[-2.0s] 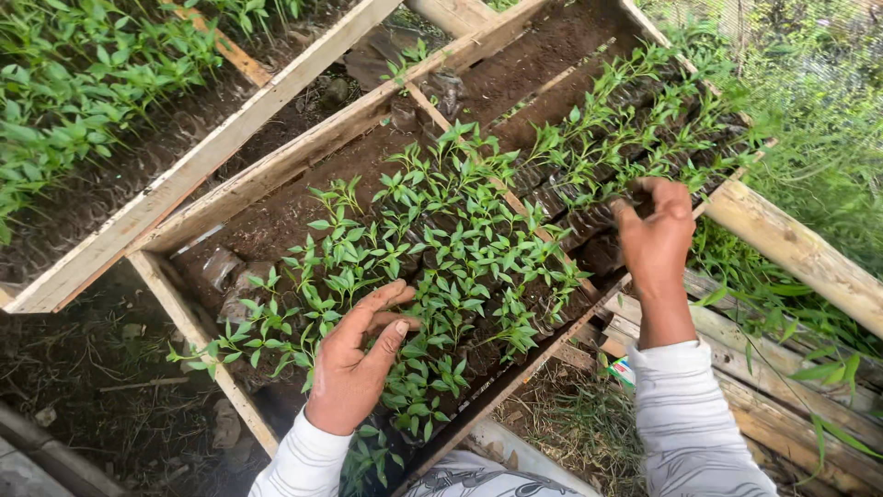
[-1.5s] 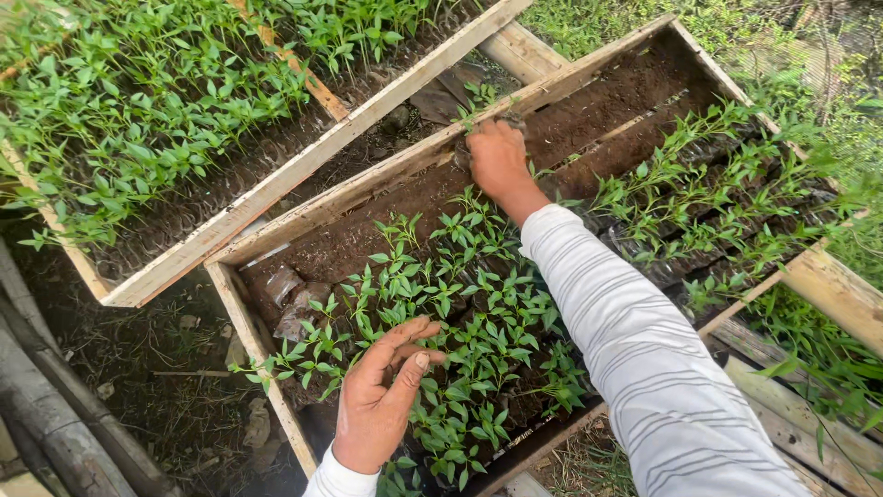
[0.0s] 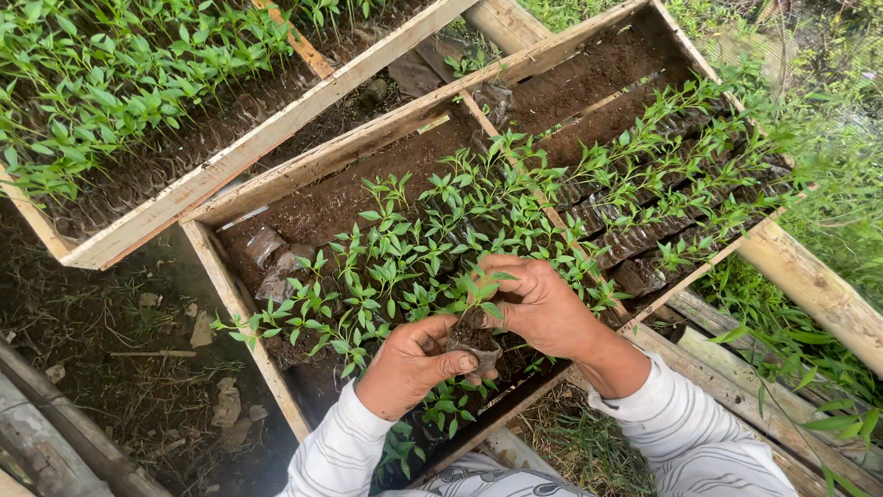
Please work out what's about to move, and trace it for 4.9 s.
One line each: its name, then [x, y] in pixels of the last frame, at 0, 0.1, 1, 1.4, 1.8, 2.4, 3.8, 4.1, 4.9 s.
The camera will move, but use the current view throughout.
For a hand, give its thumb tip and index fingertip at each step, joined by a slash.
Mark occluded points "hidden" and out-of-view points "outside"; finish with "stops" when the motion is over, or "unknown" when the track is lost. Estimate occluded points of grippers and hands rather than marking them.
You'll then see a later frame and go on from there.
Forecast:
seedling in small soil bag: [473, 345] [457, 334] [166, 446] [147, 482] outside outside outside outside outside
seedling in small soil bag: hidden hidden [287, 229] [270, 234] [196, 436] outside outside outside outside
left hand: [480, 357]/[485, 337] [474, 351]/[479, 334] [172, 414]/[209, 395] [211, 402]/[221, 398] [177, 452]/[187, 403] outside/[230, 461] outside outside outside/[86, 478]
right hand: [468, 313]/[463, 304] [464, 306]/[459, 295] [287, 230]/[274, 225] [287, 235]/[287, 229] [198, 432]/[199, 423] outside outside outside outside

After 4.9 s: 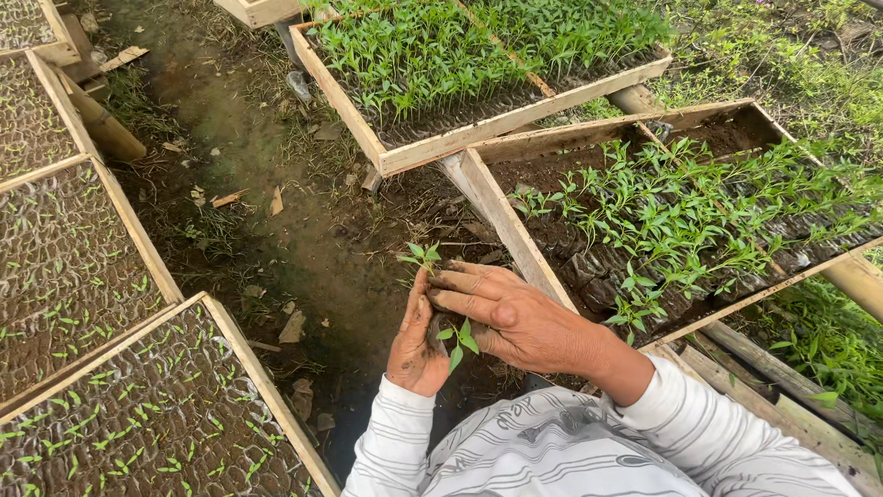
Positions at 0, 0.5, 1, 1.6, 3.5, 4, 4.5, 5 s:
seedling in small soil bag: [444, 331] [455, 333] [402, 354] [441, 489] hidden [455, 444] [413, 415] [426, 415]
seedling in small soil bag: [439, 280] [462, 292] [401, 317] [430, 458] hidden [453, 425] [400, 378] [422, 385]
left hand: [420, 298]/[425, 267] [436, 299]/[444, 266] [376, 322]/[387, 291] [415, 466]/[425, 445] unknown
right hand: [461, 333]/[428, 295] [488, 303]/[470, 274] [476, 287]/[467, 278] [440, 348]/[436, 342] [435, 390]/[442, 387] [423, 347]/[422, 346] [392, 365]/[391, 356] [423, 382]/[418, 371]

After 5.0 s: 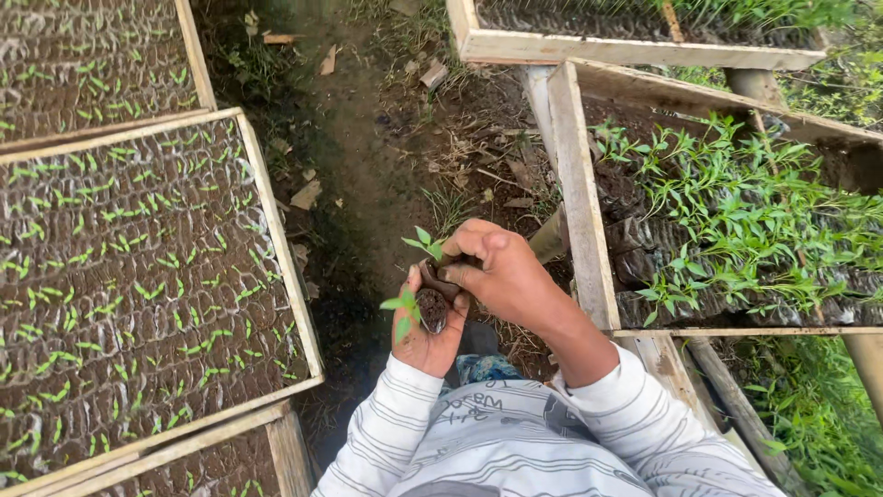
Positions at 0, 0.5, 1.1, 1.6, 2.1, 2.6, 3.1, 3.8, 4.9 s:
seedling in small soil bag: [432, 309] [482, 322] [610, 274] [648, 276] [617, 250] [624, 255] [640, 255] [647, 251] [651, 245]
seedling in small soil bag: [440, 279] [513, 281] [656, 243] [702, 248] [633, 230] [649, 240] [683, 227] [679, 215] [683, 212]
left hand: [414, 268]/[427, 266] [483, 287]/[484, 263] [623, 244]/[626, 227] [665, 246]/[670, 228] [621, 208]/[648, 214] [635, 216]/[655, 220] [646, 216]/[659, 218] [648, 210]/[651, 209] [650, 199]/[664, 201]
right hand: [445, 275]/[444, 263] [536, 280]/[524, 263] [697, 230]/[683, 207] [755, 253]/[750, 230] [802, 220]/[802, 208] [700, 190]/[684, 191] [717, 206]/[709, 194] [720, 211]/[707, 200] [735, 205]/[712, 188]

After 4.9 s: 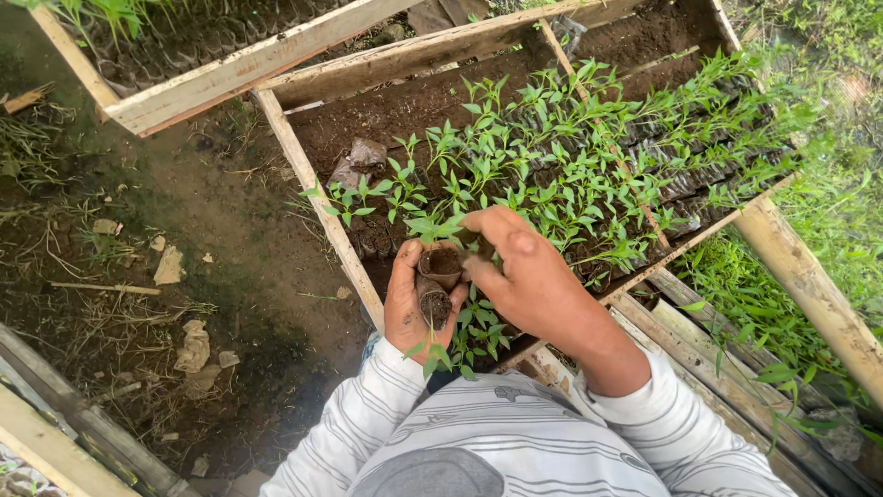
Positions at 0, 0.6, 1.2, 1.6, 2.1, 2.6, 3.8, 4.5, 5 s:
seedling in small soil bag: [433, 304] [441, 290] [452, 262] [453, 251] [444, 254] [420, 264] hidden hidden hidden
seedling in small soil bag: [443, 264] [464, 260] [472, 241] [466, 237] [463, 239] [439, 251] hidden hidden hidden
left hand: [414, 246]/[431, 241] [429, 244]/[449, 233] [436, 221]/[456, 226] [423, 215]/[448, 222] [409, 217]/[442, 224] [377, 234]/[409, 237] [312, 273]/[320, 268] unknown
right hand: [480, 254]/[452, 237] [483, 245]/[475, 238] [477, 267]/[482, 216] [462, 275]/[455, 219] [460, 260]/[445, 224] [437, 277]/[454, 255] [547, 50]/[568, 31] [600, 302]/[550, 294] [587, 297]/[544, 285]

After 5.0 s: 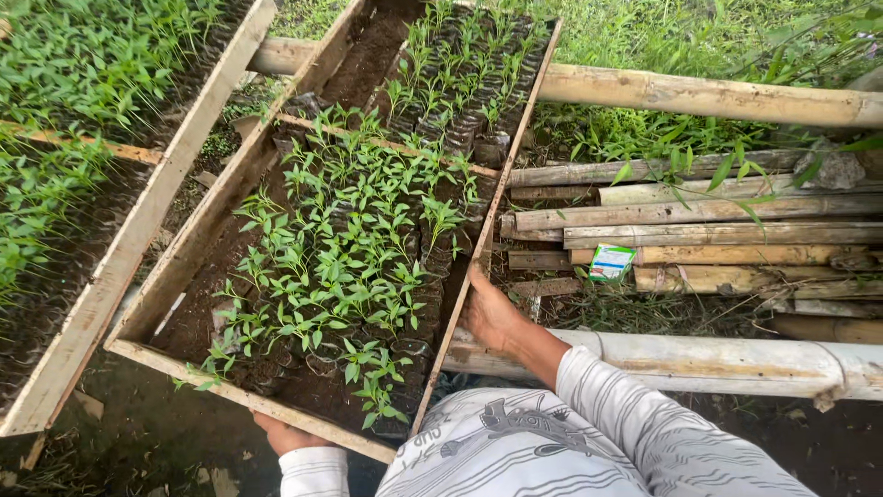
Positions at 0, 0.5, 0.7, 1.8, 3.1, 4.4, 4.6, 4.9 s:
wooden seedling tray, partly filled: [366, 207] [365, 211] [358, 214] [346, 219] [365, 203] stops
seedling in small soil bag: hidden hidden hidden hidden [465, 195] [468, 317] [465, 315] [465, 310]
seedling in small soil bag: hidden hidden hidden hidden hidden [486, 207] [479, 209] [474, 264]
left hand: [262, 415]/[290, 407] [190, 367]/[213, 371] [199, 363]/[209, 367] [205, 354]/[214, 363] [432, 293]/[441, 317] [442, 295]/[457, 294] [439, 291]/[453, 293] [439, 288]/[446, 291]
right hand: [483, 264]/[457, 279] [465, 303]/[471, 290] [459, 360]/[473, 323] [481, 236]/[484, 233] [464, 207]/[473, 202] [483, 217]/[482, 212] [480, 217]/[480, 212] [488, 268]/[485, 264]

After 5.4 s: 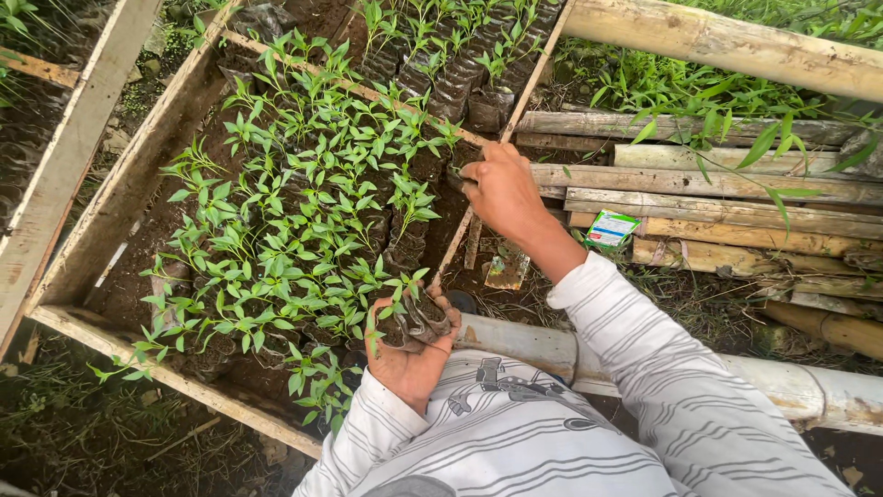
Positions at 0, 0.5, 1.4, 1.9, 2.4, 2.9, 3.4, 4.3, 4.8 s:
seedling in small soil bag: [395, 329] [384, 337] [377, 340] [378, 337] [366, 315] [370, 341] [365, 353] [357, 328] [383, 326]
seedling in small soil bag: [417, 323] [406, 331] [401, 331] [402, 328] [388, 303] [390, 335] [384, 347] [376, 319] [399, 312]
seedling in small soil bag: [433, 312] [423, 320] [417, 321] [418, 318] [406, 290] [408, 327] [402, 338] [393, 306] [408, 296]
seedling in small soil bag: hidden hidden [431, 177] [431, 172] [429, 216] [431, 318] [421, 328] [408, 291] [405, 284]
left hand: [396, 296]/[417, 285] [380, 309]/[409, 292] [373, 312]/[400, 293] [375, 308]/[404, 292] [365, 283]/[390, 253] [359, 325]/[402, 293] [346, 337]/[387, 296] [334, 319]/[379, 284] [353, 304]/[386, 273]
right hand: [471, 186]/[468, 175] [425, 216]/[396, 183] [424, 182]/[425, 169] [420, 188]/[435, 187] [446, 222]/[439, 218] [454, 229]/[445, 227] [433, 205]/[437, 198] [422, 215]/[424, 201] [389, 286]/[391, 262]

